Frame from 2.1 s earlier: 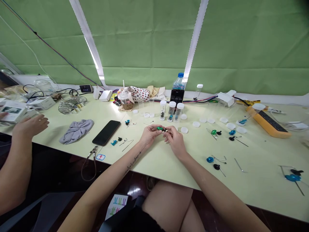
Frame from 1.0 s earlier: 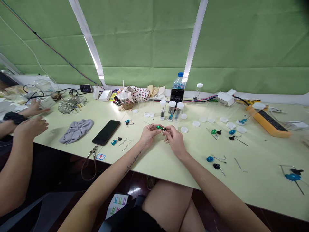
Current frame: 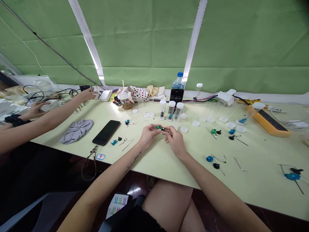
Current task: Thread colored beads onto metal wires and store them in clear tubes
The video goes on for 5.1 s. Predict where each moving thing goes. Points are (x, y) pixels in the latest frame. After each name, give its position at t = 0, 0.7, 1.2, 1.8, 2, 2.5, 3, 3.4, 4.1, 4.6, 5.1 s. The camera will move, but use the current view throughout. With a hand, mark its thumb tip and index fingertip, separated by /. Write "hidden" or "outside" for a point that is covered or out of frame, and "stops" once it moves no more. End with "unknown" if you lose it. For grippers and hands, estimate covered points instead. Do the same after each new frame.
left hand: (161, 131)/(160, 126) (161, 130)/(160, 126) (162, 130)/(161, 126) (162, 130)/(162, 126) (160, 127)/(162, 126) stops

